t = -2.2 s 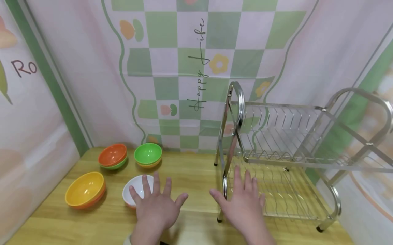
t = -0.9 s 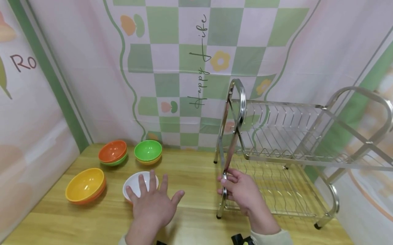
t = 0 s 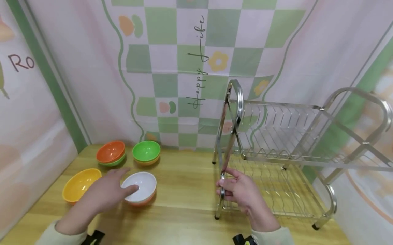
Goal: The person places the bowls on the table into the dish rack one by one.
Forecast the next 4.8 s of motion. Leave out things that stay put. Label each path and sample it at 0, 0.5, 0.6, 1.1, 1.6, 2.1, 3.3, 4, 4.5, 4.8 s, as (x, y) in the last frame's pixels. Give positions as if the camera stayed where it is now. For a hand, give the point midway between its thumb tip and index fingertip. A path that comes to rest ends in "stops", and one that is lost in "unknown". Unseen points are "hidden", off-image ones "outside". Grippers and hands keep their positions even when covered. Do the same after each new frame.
white bowl: (140, 186) (140, 186) (140, 186) (140, 186) (140, 186) (139, 187) (136, 185) (132, 175) (139, 176) (144, 177)
left hand: (143, 177) (129, 184) (129, 185) (127, 182) (132, 183) (134, 184) (132, 178) (129, 170) (137, 163) (140, 166)

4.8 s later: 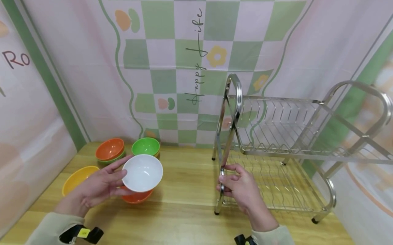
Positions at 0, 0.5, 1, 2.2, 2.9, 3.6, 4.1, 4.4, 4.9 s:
white bowl: (142, 174) (159, 181) (176, 192) (182, 195) (188, 200) (190, 201) (191, 202) (192, 203) (201, 201)
left hand: (139, 163) (155, 170) (171, 180) (175, 184) (181, 187) (184, 188) stops
right hand: (229, 172) (229, 172) (229, 172) (240, 182) (217, 191) (213, 195) (214, 195) (215, 196) (225, 194)

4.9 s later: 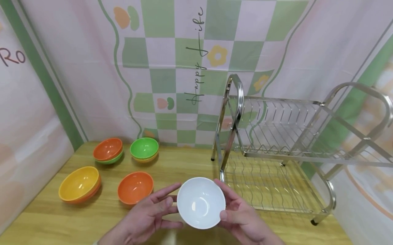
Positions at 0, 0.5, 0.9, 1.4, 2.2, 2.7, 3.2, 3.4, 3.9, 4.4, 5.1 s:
white bowl: (201, 203) (231, 198) (257, 184) (262, 175) (252, 166) (241, 161) (238, 160) (236, 159) stops
left hand: (185, 191) (180, 187) (201, 181) (226, 171) (231, 184) (232, 184) (231, 183) (231, 181) stops
right hand: (225, 196) (255, 192) (282, 183) (286, 174) (273, 160) (252, 152) (249, 151) (245, 151) (240, 151) stops

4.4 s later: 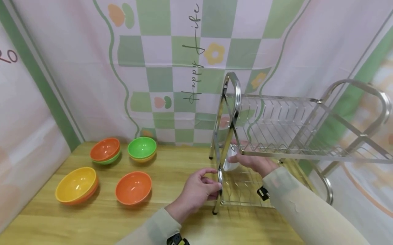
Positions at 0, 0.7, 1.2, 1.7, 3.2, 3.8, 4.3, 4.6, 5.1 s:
left hand: (228, 178) (228, 178) (229, 179) (228, 179) (193, 167) (173, 170) (144, 169) (128, 168) (119, 184)

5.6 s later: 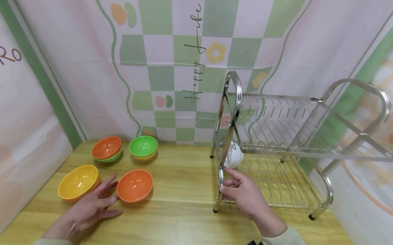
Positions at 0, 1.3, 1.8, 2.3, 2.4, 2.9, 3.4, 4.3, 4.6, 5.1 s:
orange bowl: (135, 186) (137, 185) (138, 185) (141, 184) (143, 184) (153, 187) (167, 194) (177, 198) (178, 199) (181, 201)
left hand: (125, 184) (135, 183) (136, 183) (140, 181) (141, 181) (151, 183) (163, 189) (171, 193) (172, 194) (174, 195)
right hand: (229, 178) (229, 178) (229, 178) (229, 178) (229, 178) (229, 178) (229, 178) (230, 178) (236, 180) (230, 189)

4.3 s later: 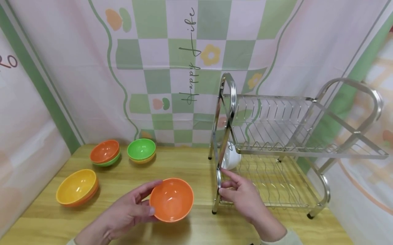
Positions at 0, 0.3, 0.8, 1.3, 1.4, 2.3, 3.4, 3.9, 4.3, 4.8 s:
orange bowl: (171, 200) (172, 200) (175, 202) (179, 204) (180, 205) (182, 204) (189, 205) (201, 201) (228, 192) (258, 174)
left hand: (168, 196) (169, 196) (172, 197) (175, 199) (177, 199) (178, 199) (184, 200) (187, 190) (200, 179) (221, 173)
right hand: (228, 179) (233, 181) (227, 190) (215, 196) (214, 197) (207, 200) (210, 199) (223, 195) (250, 186) (279, 171)

